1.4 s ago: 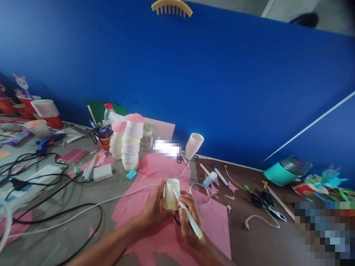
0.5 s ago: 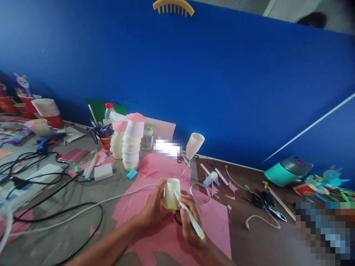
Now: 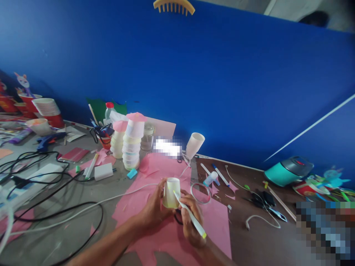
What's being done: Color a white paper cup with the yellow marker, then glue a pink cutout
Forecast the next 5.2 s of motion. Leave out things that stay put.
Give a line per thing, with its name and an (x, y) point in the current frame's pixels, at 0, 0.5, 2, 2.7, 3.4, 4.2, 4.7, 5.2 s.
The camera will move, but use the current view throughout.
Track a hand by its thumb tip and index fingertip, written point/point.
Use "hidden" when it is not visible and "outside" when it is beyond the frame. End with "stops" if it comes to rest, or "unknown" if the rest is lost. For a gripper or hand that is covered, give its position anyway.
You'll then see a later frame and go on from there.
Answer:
white marker with yellow end: (191, 215) (189, 214) (191, 213) (191, 214) (184, 222) (188, 217) (185, 223) (186, 219)
right hand: (184, 208)/(180, 202) (183, 209)/(179, 200) (185, 207)/(181, 200) (184, 207)/(180, 200) (178, 216)/(174, 205) (182, 213)/(179, 202) (179, 217)/(175, 205) (180, 213)/(177, 203)

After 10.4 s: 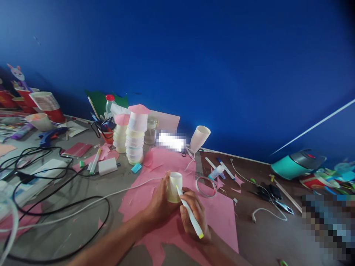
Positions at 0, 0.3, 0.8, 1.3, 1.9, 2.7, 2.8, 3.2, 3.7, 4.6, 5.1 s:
white marker with yellow end: (190, 213) (189, 212) (189, 213) (187, 213) (188, 214) (188, 213) (188, 212) (190, 211) (191, 208) (193, 202) (195, 197)
right hand: (185, 207)/(180, 198) (183, 207)/(178, 198) (184, 206)/(179, 197) (181, 207)/(176, 199) (182, 208)/(177, 199) (182, 209)/(178, 199) (182, 207)/(178, 198) (184, 207)/(181, 195) (185, 204)/(185, 191) (187, 199)/(186, 187) (190, 191)/(188, 183)

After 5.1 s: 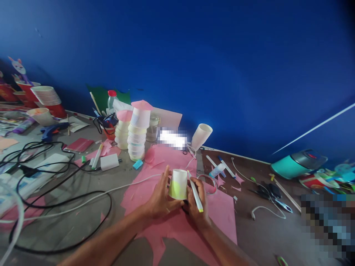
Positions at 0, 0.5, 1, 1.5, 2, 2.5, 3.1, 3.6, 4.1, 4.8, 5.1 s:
white paper cup with yellow coloring: (179, 185) (179, 181) (176, 181) (172, 177) (172, 177) (176, 183) (176, 182) (177, 180) (180, 177) (180, 182) (179, 184)
white marker with yellow end: (196, 194) (199, 192) (198, 195) (197, 193) (194, 193) (191, 192) (190, 191) (191, 192) (193, 188) stops
round pink paper cutout: (151, 155) (151, 155) (151, 155) (151, 155) (151, 155) (151, 155) (151, 155) (151, 155) (164, 153) (176, 176) (176, 179)
left hand: (184, 202)/(169, 167) (180, 194)/(167, 164) (176, 185)/(171, 166) (173, 187)/(174, 167) (170, 183)/(173, 167) (178, 194)/(171, 169) (158, 173)/(159, 164) (154, 167)/(154, 157) (160, 152)/(160, 149) (174, 166)/(171, 163) (174, 167)/(176, 169)
right hand: (191, 188)/(189, 180) (194, 188)/(193, 175) (190, 192)/(191, 178) (190, 190)/(192, 178) (187, 191)/(188, 177) (181, 194)/(188, 177) (180, 192)/(190, 177) (180, 192)/(196, 179) (183, 188)/(192, 174) stops

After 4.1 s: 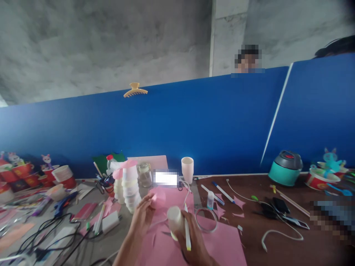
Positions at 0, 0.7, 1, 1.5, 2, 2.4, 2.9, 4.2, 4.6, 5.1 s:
white paper cup with yellow coloring: (176, 220) (178, 227) (176, 231) (175, 234) (175, 235) (175, 233) (174, 235) (167, 224) stops
white marker with yellow end: (187, 229) (181, 222) (178, 223) (177, 230) (177, 228) (178, 227) (180, 224) (181, 223) (179, 225) (161, 228)
round pink paper cutout: (157, 198) (172, 220) (172, 224) (170, 227) (170, 226) (170, 223) (167, 221) (151, 210) (143, 210) (146, 209)
left hand: (152, 199)/(153, 195) (167, 209)/(166, 206) (165, 211)/(171, 211) (162, 213)/(171, 216) (169, 224)/(173, 214) (174, 223)/(174, 215) (169, 219)/(169, 212) (151, 204)/(153, 203) (138, 205)/(145, 201) (138, 207)/(147, 197)
right hand: (178, 232)/(183, 213) (179, 231)/(182, 213) (179, 234)/(179, 216) (175, 241)/(179, 220) (177, 240)/(178, 218) (177, 240)/(177, 217) (180, 234)/(178, 214) (183, 230)/(179, 213) (184, 231)/(179, 213) (187, 225)/(181, 215)

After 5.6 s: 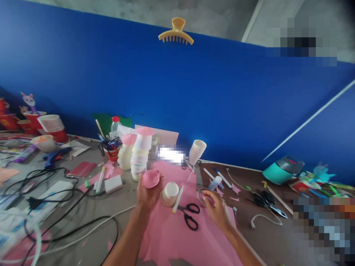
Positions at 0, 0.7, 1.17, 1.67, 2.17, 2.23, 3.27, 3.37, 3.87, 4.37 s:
white paper cup with yellow coloring: (170, 194) (170, 194) (170, 194) (172, 172) stops
round pink paper cutout: (151, 178) (152, 179) (152, 178) (150, 178) (152, 179) (155, 180) (169, 186) stops
blue and white glue stick: (215, 183) (221, 176) (184, 194) (177, 169) (188, 171) (189, 173) (182, 191) (181, 194) (179, 195) (182, 195)
left hand: (143, 173)/(153, 168) (143, 174)/(155, 169) (143, 173)/(155, 169) (142, 173)/(152, 169) (144, 173)/(155, 171) (147, 173)/(159, 172) (165, 177)/(174, 179) (166, 177)/(176, 179) (169, 178)/(180, 187) (164, 177)/(176, 181)
right hand: (204, 195)/(202, 193) (215, 174)/(214, 173) (179, 196)/(179, 178) (174, 173)/(173, 163) (186, 176)/(181, 170) (188, 178)/(183, 172) (181, 196)/(178, 188) (179, 197)/(177, 190) (177, 199)/(173, 193) (180, 197)/(176, 190)

